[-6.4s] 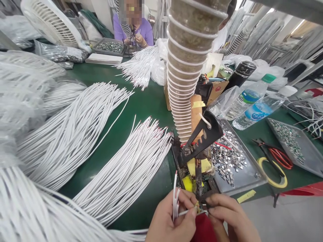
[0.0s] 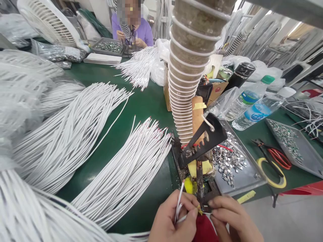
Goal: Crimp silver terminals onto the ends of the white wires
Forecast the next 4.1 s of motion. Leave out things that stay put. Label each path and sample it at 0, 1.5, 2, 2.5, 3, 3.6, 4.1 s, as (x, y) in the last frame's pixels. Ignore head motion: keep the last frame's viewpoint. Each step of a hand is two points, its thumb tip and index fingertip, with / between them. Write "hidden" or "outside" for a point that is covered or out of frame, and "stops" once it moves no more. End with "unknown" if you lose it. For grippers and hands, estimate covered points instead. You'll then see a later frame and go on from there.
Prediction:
handful of white wires: (178, 210) hidden hidden (181, 220) (181, 215) (178, 207) (179, 212)
silver terminal: hidden hidden hidden (216, 196) (204, 213) (204, 203) (203, 206)

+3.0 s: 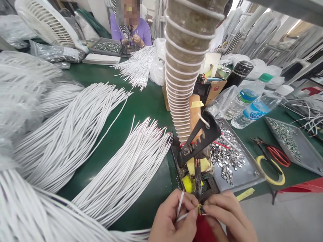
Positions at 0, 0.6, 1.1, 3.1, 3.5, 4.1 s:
handful of white wires: (180, 212) (177, 205) (178, 209) hidden (183, 217) (183, 214)
silver terminal: (203, 210) (203, 200) (202, 204) hidden hidden hidden
silver terminal: hidden hidden hidden hidden (217, 193) (205, 206)
left hand: (199, 209)/(192, 219) (195, 198)/(189, 209) (198, 203)/(190, 212) unknown
right hand: (209, 212)/(206, 212) (209, 207)/(208, 213) (214, 209)/(214, 217) (220, 163)/(221, 163) (220, 190)/(217, 193) (212, 211)/(209, 213)

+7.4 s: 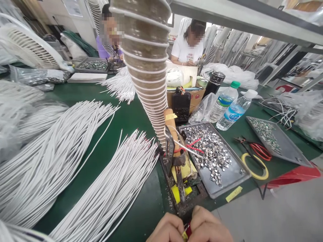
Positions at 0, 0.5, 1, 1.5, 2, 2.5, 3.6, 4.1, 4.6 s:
handful of white wires: hidden hidden (172, 233) (173, 231) (171, 219) (171, 218) (182, 234) (179, 235) (176, 236)
silver terminal: hidden hidden (200, 204) (188, 222) (192, 210) (190, 210) hidden hidden hidden

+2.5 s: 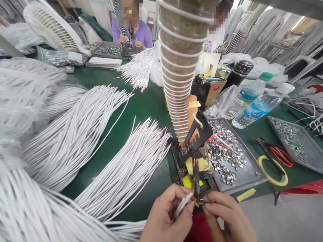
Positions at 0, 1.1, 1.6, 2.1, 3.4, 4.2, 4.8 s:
handful of white wires: (182, 205) (192, 221) (188, 221) (185, 222) (181, 216) (175, 205) (176, 207)
silver terminal: hidden hidden hidden (226, 179) (205, 213) (203, 200) (201, 201)
left hand: (194, 201)/(188, 211) (202, 222)/(205, 228) unknown
right hand: (208, 204)/(206, 209) (215, 219)/(212, 222) (224, 181)/(223, 180) (227, 178)/(225, 180) (209, 208)/(206, 211) (210, 207)/(208, 209) (208, 206)/(205, 210)

